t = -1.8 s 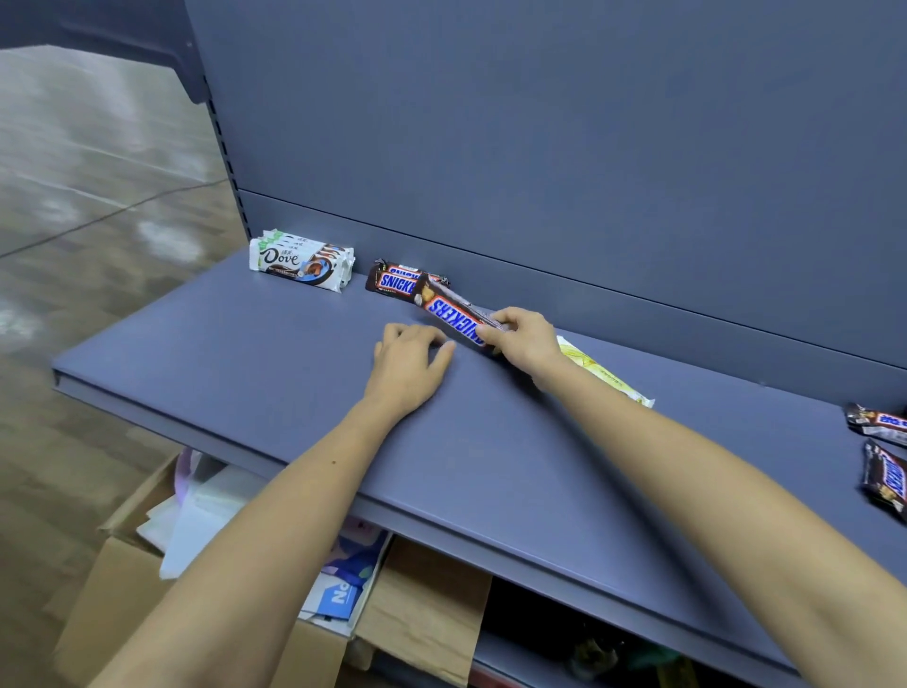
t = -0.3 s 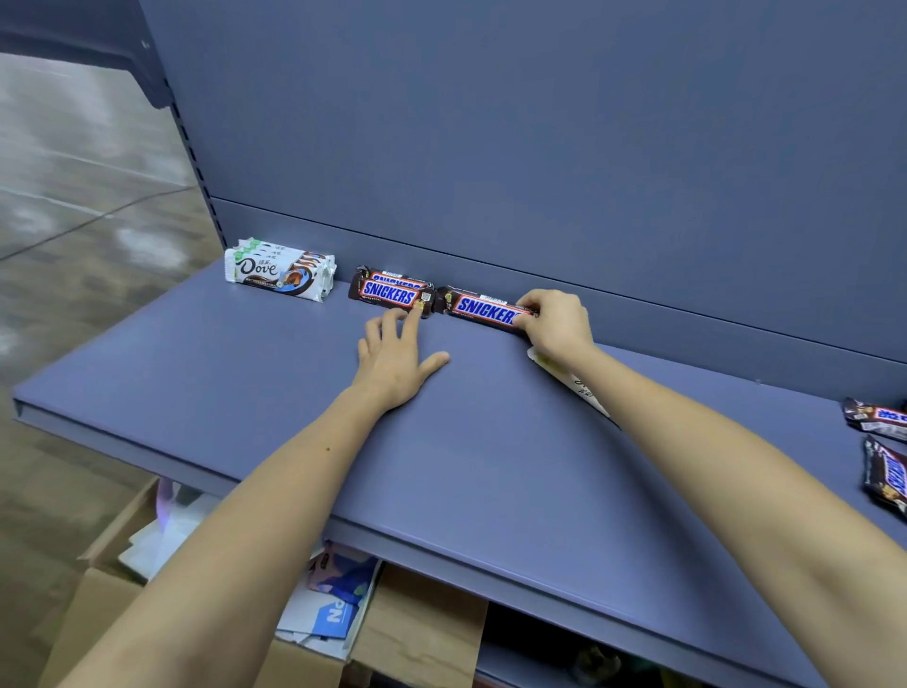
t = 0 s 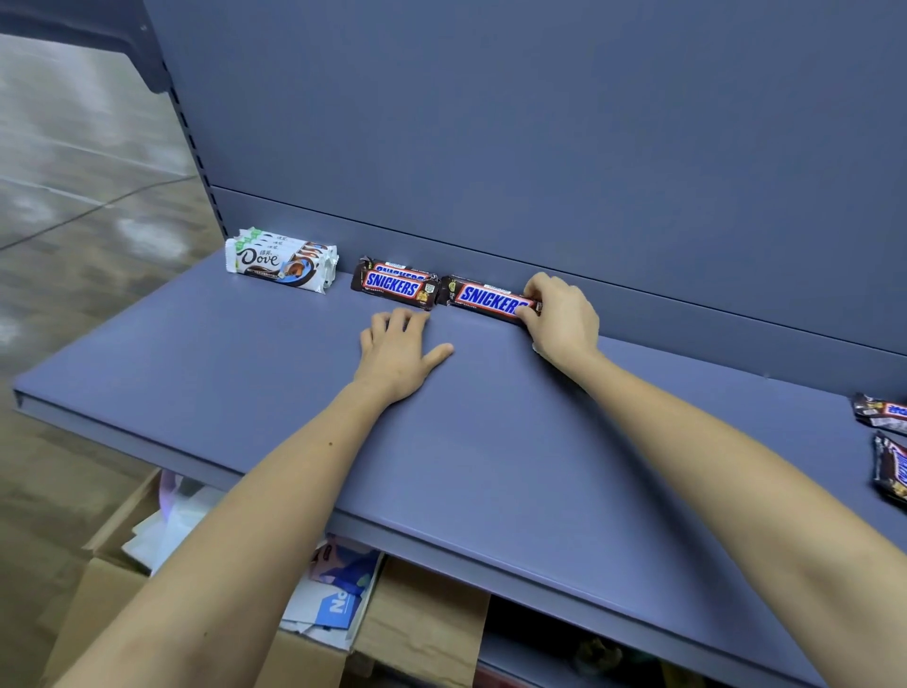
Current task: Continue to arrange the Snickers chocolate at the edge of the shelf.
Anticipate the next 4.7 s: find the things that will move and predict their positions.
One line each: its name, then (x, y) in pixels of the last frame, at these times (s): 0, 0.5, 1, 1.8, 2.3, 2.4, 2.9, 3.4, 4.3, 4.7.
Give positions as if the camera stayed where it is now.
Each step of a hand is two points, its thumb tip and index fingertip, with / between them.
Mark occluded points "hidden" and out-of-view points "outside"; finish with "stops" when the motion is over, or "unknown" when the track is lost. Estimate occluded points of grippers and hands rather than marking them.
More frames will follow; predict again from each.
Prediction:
yellow and white Dove bar: (594, 381) (596, 384) (587, 393) (326, 348) (242, 298) (244, 290) (254, 269) (258, 267) (272, 268) (272, 268)
left hand: (448, 339)/(425, 311) (448, 336)/(428, 315) (505, 341)/(502, 330) (290, 333)/(320, 324) (230, 341)/(231, 318) (236, 341)/(236, 323) (239, 338)/(242, 335) (238, 337)/(242, 336) (619, 357)/(628, 341) (850, 449)/(855, 428)
right hand: (526, 303)/(529, 295) (550, 338)/(564, 331) (553, 364)/(570, 338) (381, 339)/(388, 341) (311, 312)/(315, 302) (303, 303)/(311, 296) (299, 284)/(316, 278) (301, 279)/(312, 283) (712, 376)/(691, 357) outside

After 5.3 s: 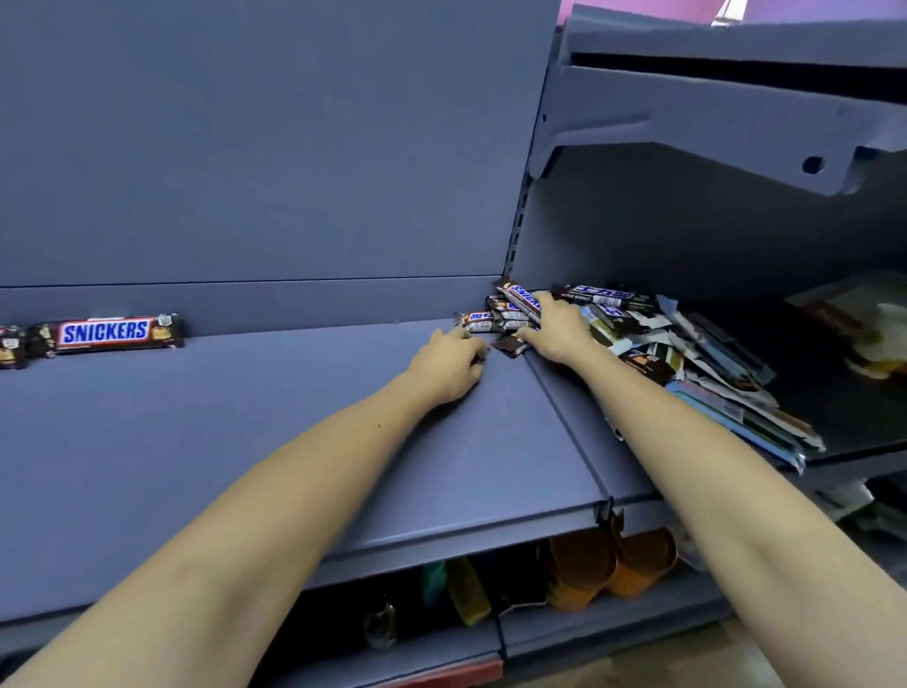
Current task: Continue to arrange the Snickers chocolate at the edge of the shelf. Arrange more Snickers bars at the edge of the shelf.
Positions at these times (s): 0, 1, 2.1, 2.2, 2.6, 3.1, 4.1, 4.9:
medium Snickers bar: (522, 299) (127, 369) outside outside outside outside outside outside
small Snickers bar: hidden (47, 416) (42, 444) (42, 444) (42, 444) (42, 444) (42, 444) (43, 435)
left hand: (476, 361)/(480, 351) (34, 434)/(31, 396) outside outside outside outside outside outside
right hand: (519, 328)/(535, 300) (143, 398)/(135, 356) outside/(3, 342) outside outside outside outside/(12, 328) (13, 466)/(27, 426)

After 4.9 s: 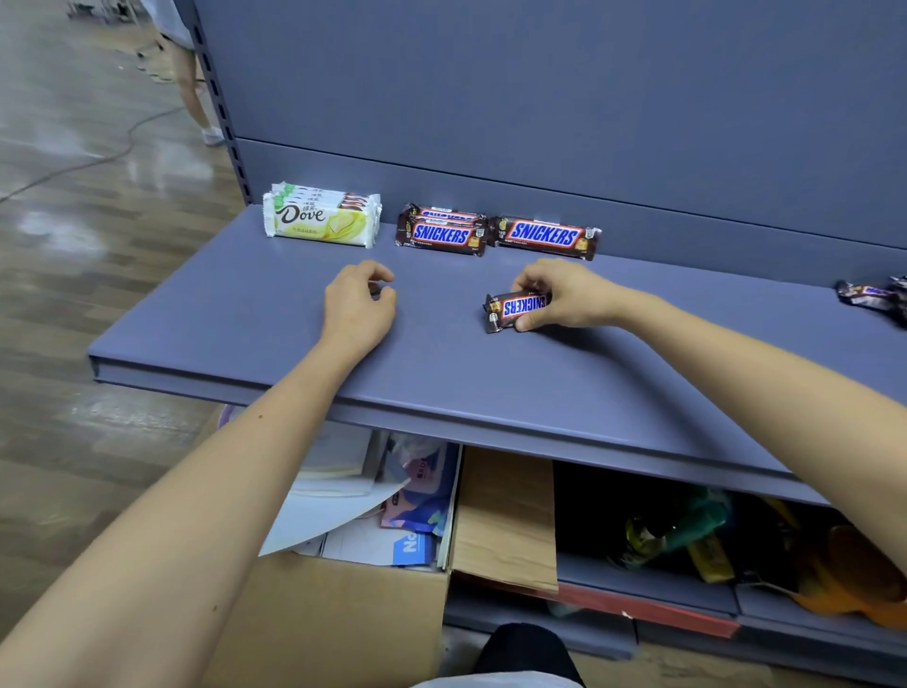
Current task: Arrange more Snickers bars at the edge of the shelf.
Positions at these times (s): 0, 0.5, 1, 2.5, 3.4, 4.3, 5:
small Snickers bar: (517, 308) (531, 297) (635, 246) (645, 246) stops
small Snickers bar: hidden hidden hidden hidden outside (740, 282) (710, 284)
small Snickers bar: (866, 295) (866, 295) (866, 295) (866, 295) (901, 322) (701, 294) (659, 326)
left hand: (381, 285)/(387, 277) (515, 297)/(515, 281) (632, 273)/(630, 263) (818, 286)/(818, 270) outside (684, 303)/(699, 288) (674, 289)/(674, 277)
right hand: (515, 326)/(513, 298) (533, 307)/(526, 275) (635, 261)/(642, 263) (895, 281)/(870, 261) outside (725, 305)/(717, 271) (731, 244)/(687, 273)

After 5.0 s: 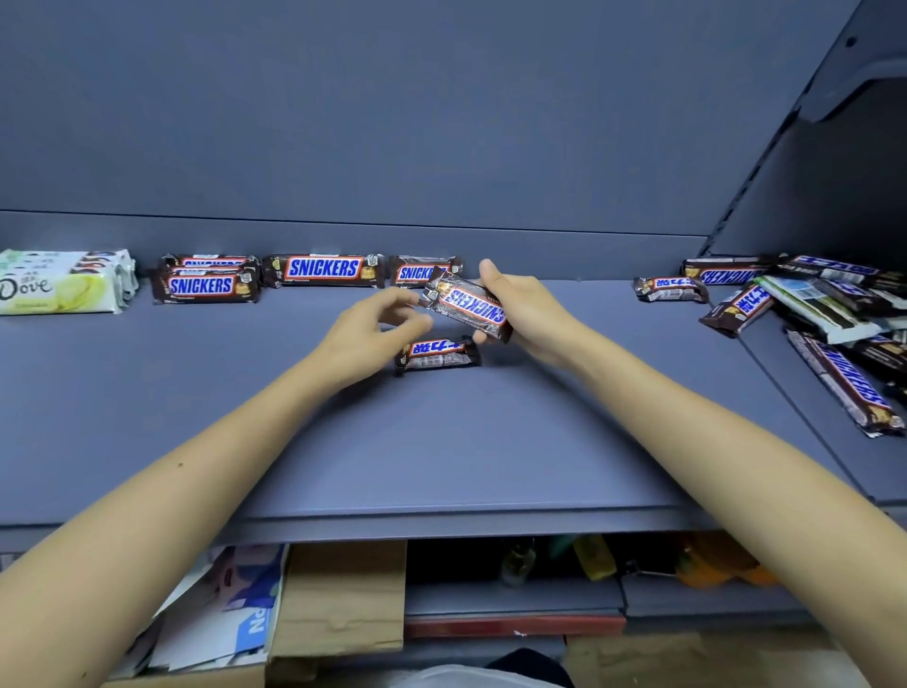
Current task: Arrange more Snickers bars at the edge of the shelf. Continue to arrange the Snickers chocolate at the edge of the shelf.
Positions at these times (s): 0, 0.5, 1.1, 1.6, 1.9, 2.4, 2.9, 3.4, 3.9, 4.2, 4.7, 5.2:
small Snickers bar: (471, 305) (441, 327) (434, 287) (430, 296) (428, 279) (421, 278) stops
small Snickers bar: (438, 353) (438, 353) (438, 353) (438, 353) (438, 353) (437, 353) (425, 304) (415, 291) (420, 282) (427, 301) (425, 297) (420, 295)
left hand: (428, 317)/(427, 304) (422, 278)/(425, 273) (416, 302)/(419, 291) (396, 298)/(390, 273) (392, 317)/(394, 316) (438, 380)/(439, 344) (412, 319)/(415, 283) (388, 281)/(411, 301) (415, 278)/(413, 286) (403, 297)/(389, 278) (394, 321)/(392, 321) (408, 309)/(381, 275)
right hand: (476, 262)/(450, 295) (443, 307)/(435, 307) (456, 288)/(457, 279) (456, 290)/(472, 296) (453, 277)/(470, 288) (445, 273)/(463, 284) (440, 289)/(435, 293) (439, 278)/(454, 304) (439, 276)/(440, 286) (441, 306)/(447, 303) (448, 287)/(464, 296) (435, 296)/(454, 277)

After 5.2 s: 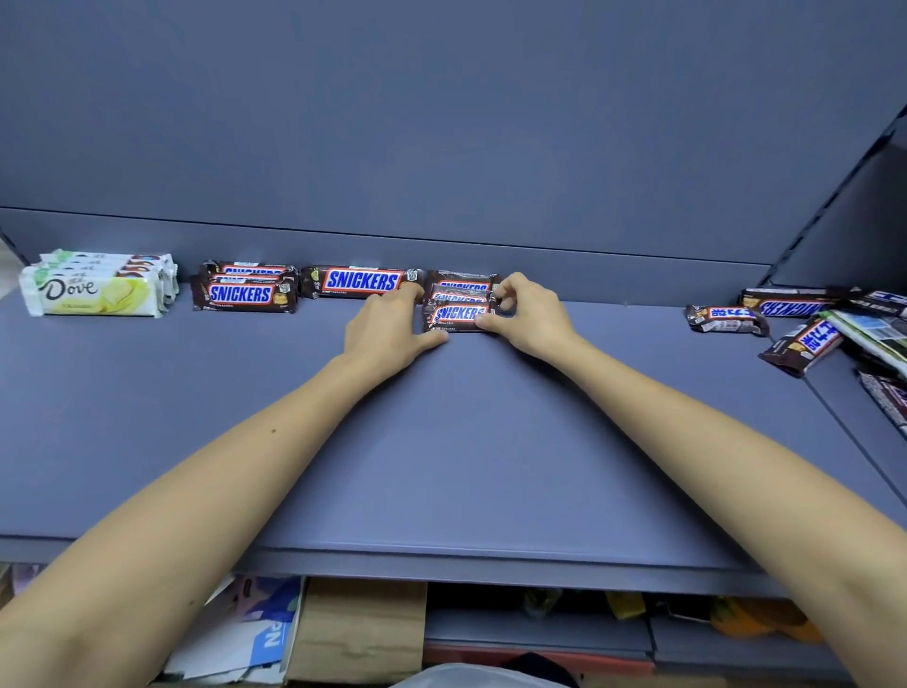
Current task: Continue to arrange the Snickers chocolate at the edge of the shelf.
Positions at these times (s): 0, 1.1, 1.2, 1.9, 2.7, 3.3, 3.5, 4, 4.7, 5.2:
small Snickers bar: (727, 319) (727, 319) (727, 319) (727, 319) (711, 322) (411, 291) (286, 326) (147, 392) (27, 429) (27, 429)
long Snickers bar: (804, 345) (804, 345) (804, 345) (804, 345) (775, 346) (512, 340) (410, 342) (235, 363) (186, 388) (238, 340)
left hand: (447, 328)/(420, 291) (441, 304)/(425, 282) (440, 307)/(424, 282) (612, 307)/(609, 285) (693, 330)/(691, 314) (403, 307)/(400, 295) (292, 341)/(284, 329) (202, 395)/(202, 384) (197, 307)/(186, 325) (232, 342)/(237, 337)
right hand: (475, 316)/(495, 296) (471, 305)/(491, 283) (471, 303)/(490, 279) (667, 318)/(664, 307) (774, 351)/(745, 328) (475, 329)/(484, 329) (379, 335)/(382, 333) (257, 307)/(238, 329) (224, 336)/(232, 345) (315, 311)/(364, 266)

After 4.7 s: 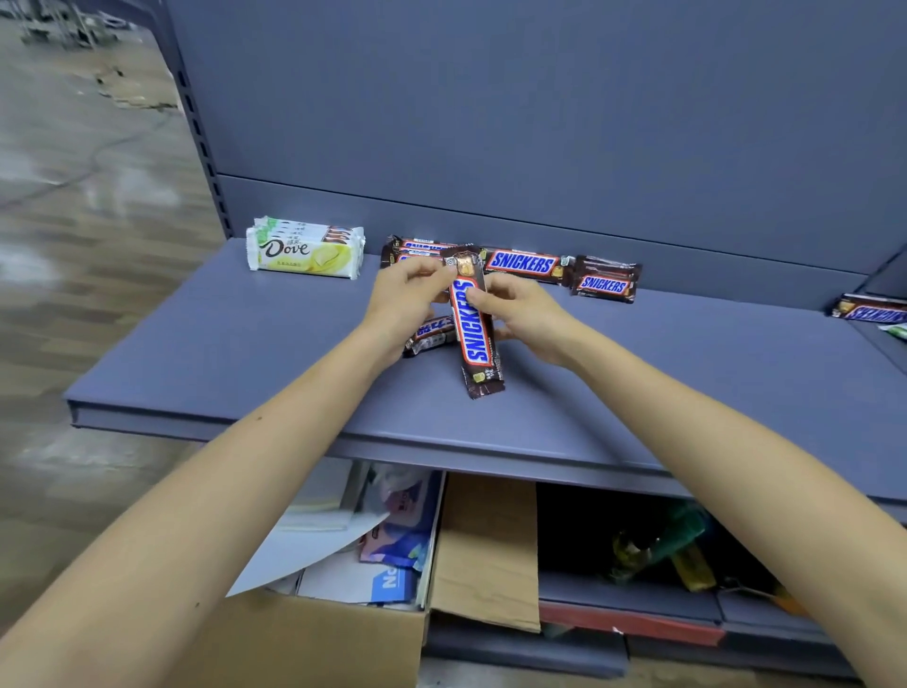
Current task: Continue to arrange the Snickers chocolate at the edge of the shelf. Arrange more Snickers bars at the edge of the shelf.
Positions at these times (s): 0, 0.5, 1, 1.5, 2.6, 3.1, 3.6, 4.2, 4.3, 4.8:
small Snickers bar: (431, 335) (431, 335) (431, 335) (431, 335) (446, 319) (449, 310) (452, 313) (468, 327) (466, 325) (457, 288)
long Snickers bar: (473, 322) (496, 291) (509, 310) (516, 267) (524, 269) stops
left hand: (452, 265)/(453, 276) (465, 297)/(461, 295) (490, 315)/(480, 291) (471, 318)/(463, 311) (453, 334)/(435, 310) (447, 328)/(437, 292) (450, 308)/(443, 300) (459, 317)/(453, 308) (452, 309)/(452, 310) (452, 290)/(450, 295)
right hand: (464, 290)/(462, 300) (528, 277)/(561, 245) (510, 309)/(512, 300) (524, 263)/(524, 253) (487, 293)/(482, 288) (454, 307)/(457, 308) (465, 291)/(466, 279) (473, 317)/(471, 289) (474, 308)/(472, 290) (463, 297)/(457, 299)

